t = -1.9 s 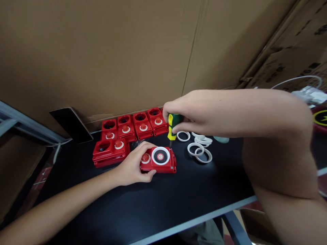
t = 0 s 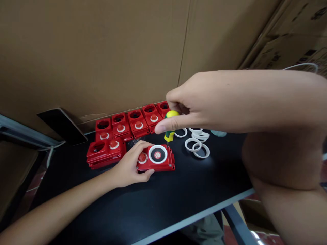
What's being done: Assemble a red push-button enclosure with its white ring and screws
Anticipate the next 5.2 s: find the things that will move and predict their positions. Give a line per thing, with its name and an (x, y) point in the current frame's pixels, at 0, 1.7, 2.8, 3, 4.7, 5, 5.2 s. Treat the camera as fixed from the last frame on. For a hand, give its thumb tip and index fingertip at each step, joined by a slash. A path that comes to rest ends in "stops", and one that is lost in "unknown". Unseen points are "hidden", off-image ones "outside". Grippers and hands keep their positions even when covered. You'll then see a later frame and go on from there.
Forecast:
right hand: (153, 126)/(181, 120) (182, 122)/(155, 115) unknown

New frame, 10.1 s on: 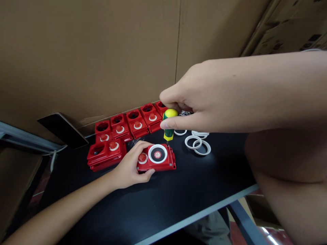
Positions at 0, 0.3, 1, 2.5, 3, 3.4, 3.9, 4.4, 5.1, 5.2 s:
green and yellow screwdriver: (169, 130) hidden hidden (171, 129) (162, 128) (156, 128) (150, 127) (154, 143) (156, 146) (156, 146)
red push-button enclosure with white ring: (156, 158) (156, 157) (156, 158) (156, 159) (156, 159) (157, 159) (159, 169) (159, 171) stops
left hand: (153, 169)/(155, 148) (153, 169)/(155, 148) (154, 169)/(155, 148) (157, 174)/(155, 149) (157, 173)/(156, 149) (157, 173)/(155, 149) (159, 185)/(160, 157) (151, 183)/(159, 159) stops

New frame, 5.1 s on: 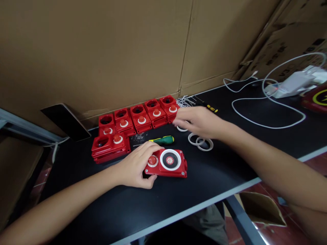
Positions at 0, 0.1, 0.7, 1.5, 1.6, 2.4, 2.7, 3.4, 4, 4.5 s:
short white string: hidden hidden hidden (205, 92) (211, 96) hidden hidden hidden hidden hidden
right hand: (172, 122)/(178, 128) (184, 103)/(185, 114) (196, 91)/(194, 100) (206, 78)/(203, 78) (208, 75)/(207, 76) (197, 104)/(192, 106) (197, 112)/(193, 114) (202, 106)/(197, 109) (199, 111)/(198, 116) (202, 114)/(198, 117)

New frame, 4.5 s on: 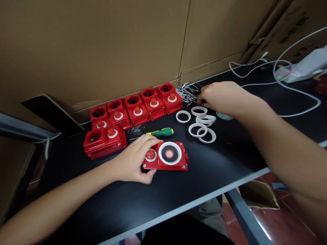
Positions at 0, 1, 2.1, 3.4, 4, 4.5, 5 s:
red push-button enclosure with white ring: (165, 157) (165, 156) (165, 155) (148, 137) (149, 145) (148, 142) (145, 138)
short white string: hidden hidden hidden (181, 118) (182, 119) (181, 140) (163, 144)
left hand: (153, 169)/(164, 145) (153, 170)/(164, 144) (153, 168)/(163, 143) (136, 145)/(143, 125) (135, 146)/(149, 131) (151, 155)/(154, 156) (154, 160)/(154, 156)
right hand: (203, 103)/(198, 107) (197, 103)/(198, 106) (197, 99)/(197, 101) (174, 127)/(172, 128) (173, 127)/(172, 128) (173, 153)/(171, 151) (166, 156)/(166, 162)

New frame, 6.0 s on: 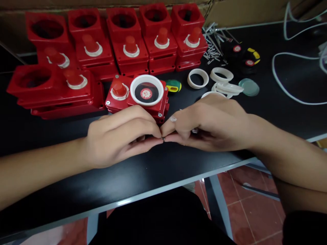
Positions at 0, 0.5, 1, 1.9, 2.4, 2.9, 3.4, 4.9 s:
short white string: (173, 120) (163, 115) (166, 114) (161, 131) (162, 132) (161, 132) (163, 130) (162, 134)
small metal screw: (163, 139) (160, 137) (155, 134) (156, 134) (157, 135) (157, 134) (158, 135) (165, 139)
left hand: (162, 142)/(160, 142) (155, 138)/(156, 142) (154, 138)/(171, 112) (155, 134)/(157, 136) (158, 138)/(152, 140) (159, 142)/(151, 143) (159, 142)/(159, 134) (158, 138)/(160, 138)
right hand: (170, 135)/(179, 143) (164, 145)/(166, 137) (173, 125)/(154, 95) (168, 136)/(146, 112) (161, 139)/(162, 136) (160, 137)/(156, 136) (159, 139)/(162, 135) (165, 137)/(168, 144)

